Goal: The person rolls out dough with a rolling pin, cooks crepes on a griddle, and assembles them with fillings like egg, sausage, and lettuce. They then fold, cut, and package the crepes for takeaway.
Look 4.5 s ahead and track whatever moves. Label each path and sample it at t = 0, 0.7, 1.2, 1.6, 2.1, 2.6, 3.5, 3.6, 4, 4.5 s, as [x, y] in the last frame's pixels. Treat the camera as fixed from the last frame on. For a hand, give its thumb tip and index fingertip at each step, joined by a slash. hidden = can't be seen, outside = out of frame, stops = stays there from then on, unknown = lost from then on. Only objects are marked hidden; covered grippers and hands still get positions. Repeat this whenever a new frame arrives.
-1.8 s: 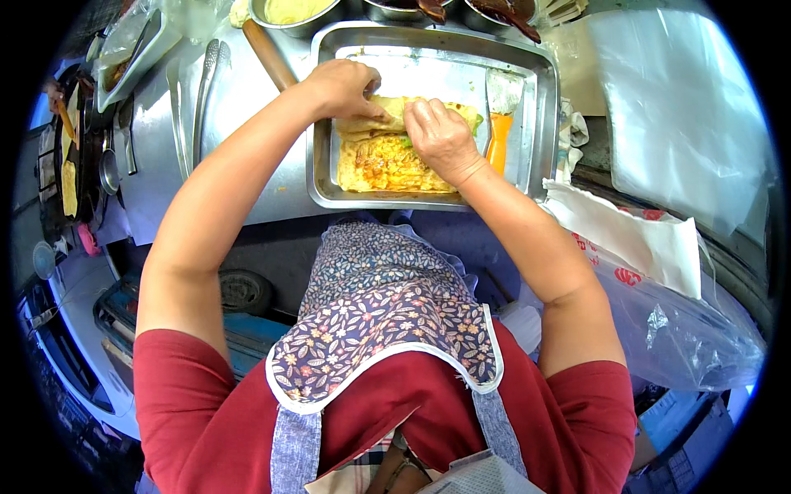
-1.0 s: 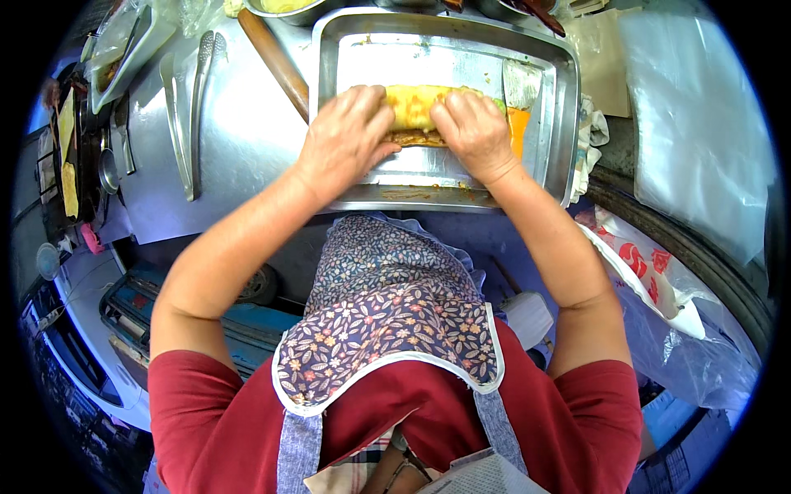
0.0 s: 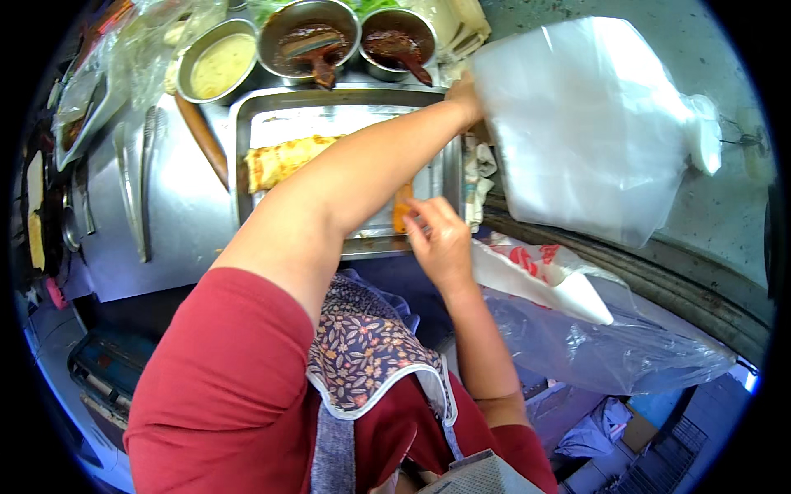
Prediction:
metal tongs: [136, 183] [136, 183] [136, 183] [136, 183] [136, 183] [136, 183] [136, 183] [136, 183] [145, 167] [269, 248]
brown paper bag: hidden [473, 123] hidden hidden hidden [466, 78] [147, 265] [108, 261] [98, 282] [107, 249]
left hand: [501, 95]/[494, 87] [467, 103]/[462, 107] [487, 101]/[480, 97] [497, 104]/[490, 97] [495, 94]/[491, 87] [497, 99]/[490, 97] [133, 242]/[133, 220] [105, 249]/[108, 232] [87, 279]/[91, 271] [93, 236]/[96, 224]
right hand: [410, 221]/[412, 203] [452, 185]/[449, 166] [501, 190]/[507, 165] [487, 221]/[488, 203] [486, 211]/[484, 195] [485, 215]/[483, 201] [186, 281]/[178, 266] [130, 275]/[130, 247] [162, 217]/[159, 164] [301, 321]/[321, 287]

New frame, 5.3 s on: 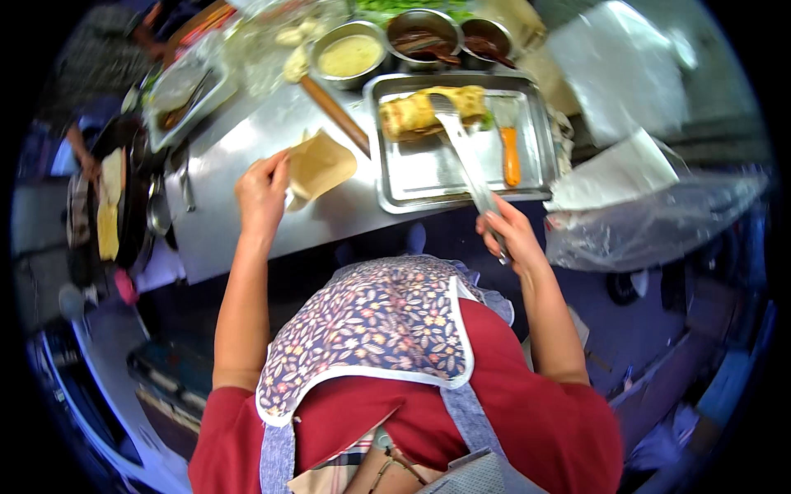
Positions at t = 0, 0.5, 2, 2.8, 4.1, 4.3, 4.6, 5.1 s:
rolled egg crepe: [431, 111] [408, 106] [444, 125] [427, 130] hidden hidden hidden hidden
metal tongs: [470, 170] [447, 162] [297, 130] stops
orange-handled scraper: [508, 138] [508, 138] [515, 136] hidden [528, 132] [510, 138] stops
brown paper bag: [319, 167] [370, 148] [241, 120] stops
left hand: [287, 159]/[288, 154] [344, 124]/[344, 119] [311, 118]/[300, 96] [413, 131]/[424, 106] [468, 70]/[468, 65] [499, 20]/[500, 23] [516, 17]/[512, 21] [508, 8]/[499, 6]
right hand: [487, 213]/[481, 190] [482, 234]/[480, 195] [513, 167]/[529, 134] [439, 100]/[434, 101] [532, 159]/[533, 135] [514, 170]/[519, 142] [521, 177]/[525, 154] [530, 130]/[533, 93]

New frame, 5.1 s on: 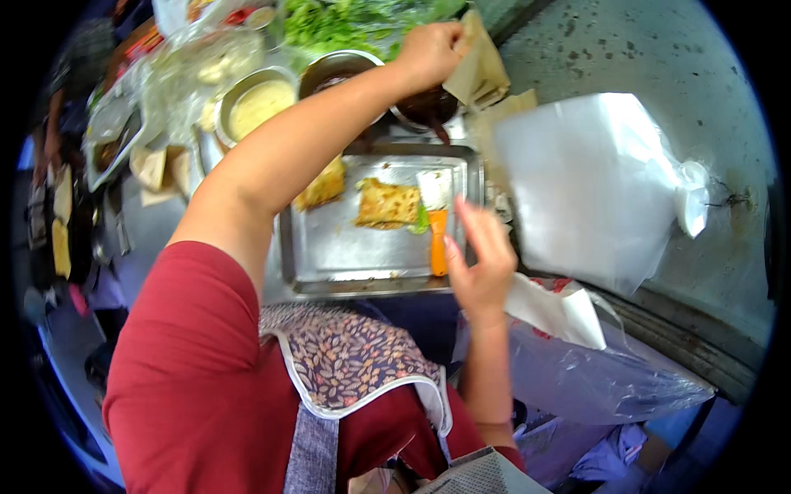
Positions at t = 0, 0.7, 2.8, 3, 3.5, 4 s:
half of crepe roll: [323, 184] [323, 184] [317, 156] [279, 190] [270, 176] [267, 207]
metal tongs: [201, 204] [201, 204] [364, 243] [332, 275] [297, 266] [289, 297]
brown paper bag: [471, 62] [167, 254] [241, 217] [246, 206] [229, 235] [235, 246]
left hand: [466, 53]/[458, 47] [159, 251]/[160, 239] [227, 212]/[229, 202] [231, 195]/[231, 185] [214, 204]/[206, 184] [227, 202]/[242, 199]
right hand: [445, 240]/[457, 198] [213, 243]/[218, 203] [389, 293]/[384, 261] [376, 330]/[371, 291] [340, 333]/[345, 289] [340, 351]/[342, 307]

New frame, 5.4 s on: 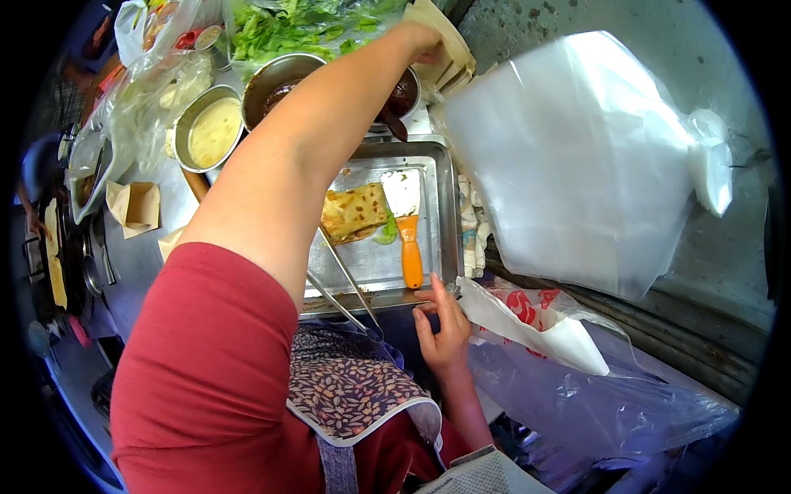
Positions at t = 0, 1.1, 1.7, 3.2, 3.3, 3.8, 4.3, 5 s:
half of crepe roll: [353, 212] [353, 212] [353, 212] [353, 212] [353, 212] [353, 212] [346, 204] [230, 298]
metal tongs: [340, 282] [340, 282] [340, 282] [340, 282] [340, 282] [348, 273] [354, 284] [292, 346]
brown paper bag: [435, 35] [450, 45] [257, 68] [180, 266] [182, 252] [209, 242] [224, 241] [221, 213]
left hand: [439, 39]/[438, 44] [438, 48]/[435, 49] [267, 145]/[267, 128] [161, 256]/[162, 242] [161, 251]/[164, 236] [186, 240]/[192, 223] [202, 235]/[207, 221] [227, 240]/[242, 225]
right hand: [415, 312]/[434, 275] [435, 303]/[445, 274] [251, 196]/[219, 166] [202, 309]/[184, 277] [231, 299]/[215, 264] [372, 333]/[389, 293] [361, 307]/[359, 305] [353, 399]/[343, 354]

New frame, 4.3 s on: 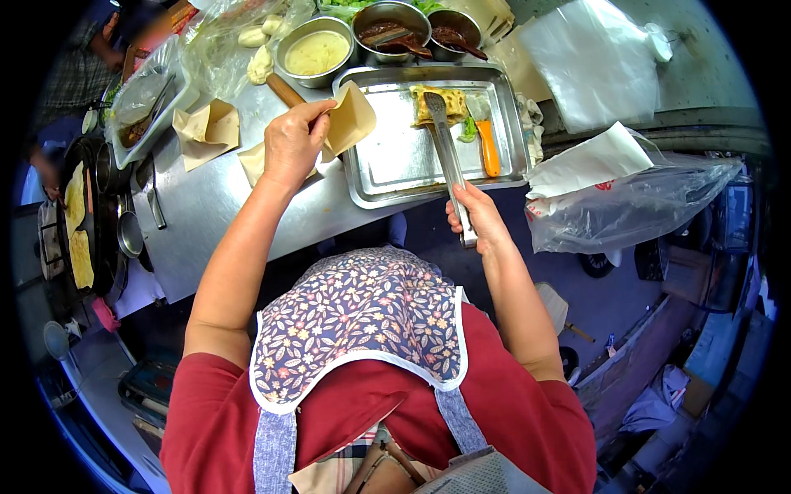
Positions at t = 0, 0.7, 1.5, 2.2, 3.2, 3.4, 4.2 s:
half of crepe roll: [439, 106] [354, 165] [385, 175] [290, 150] [305, 145] hidden hidden
metal tongs: [450, 167] [417, 203] [463, 173] [365, 95] [454, 164] [453, 157] [387, 114]
brown paper bag: [347, 120] [345, 98] [342, 139] [275, 164] [281, 152] stops
clear plastic bag: hidden hidden hidden hidden [598, 70] [593, 53] [453, 165]
left hand: [324, 116]/[330, 105] [347, 122]/[366, 108] [333, 158]/[343, 115] [254, 177]/[281, 155] [564, 88]/[577, 69] [556, 65]/[566, 67] [416, 132]/[412, 131]
right hand: [457, 186]/[451, 189] [477, 243]/[460, 207] [540, 183]/[498, 143] [478, 106]/[434, 29] [485, 178]/[484, 151] [501, 179]/[504, 154] [476, 135]/[469, 107]

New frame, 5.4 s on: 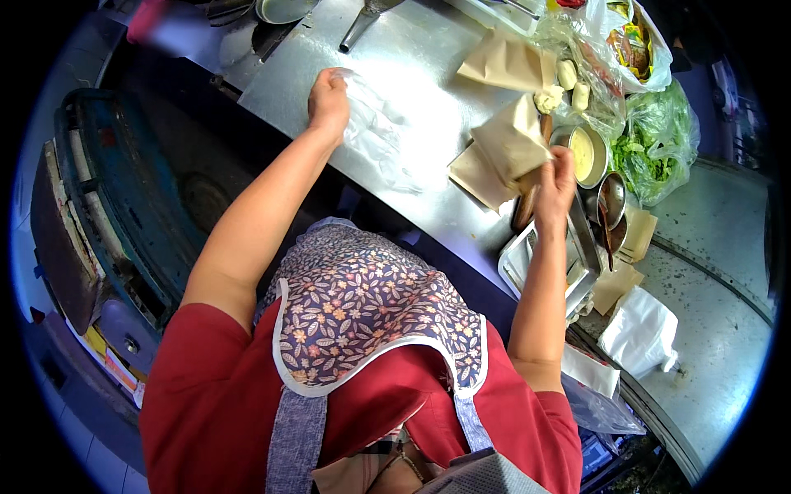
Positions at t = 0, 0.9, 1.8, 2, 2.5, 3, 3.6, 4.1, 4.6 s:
metal tongs: [581, 241] [581, 241] [581, 241] [581, 241] [581, 241] [581, 241] [581, 241] [551, 259] [541, 254]
brown paper bag: [480, 178] [478, 165] [421, 133] [408, 131] [422, 126] [596, 131] [687, 67] hidden hidden
brown paper bag: [512, 140] [427, 139] [401, 135] [433, 155] [455, 144] [631, 170] [701, 80] hidden hidden
clear plastic bag: [383, 130] [416, 141] [412, 145] [405, 140] [429, 142] [609, 132] [686, 63] hidden hidden
left hand: [340, 76]/[343, 75] [379, 149]/[362, 118] [393, 198]/[384, 170] [398, 179]/[385, 159] [449, 173]/[429, 163] [735, 81]/[686, 71] unknown
right hand: [545, 158]/[545, 153] [504, 161]/[509, 151] [452, 112]/[443, 123] [456, 105]/[457, 105] [454, 182]/[459, 162] [586, 146]/[551, 120] [646, 141]/[630, 119] [564, 281]/[578, 271] [534, 293]/[561, 275]

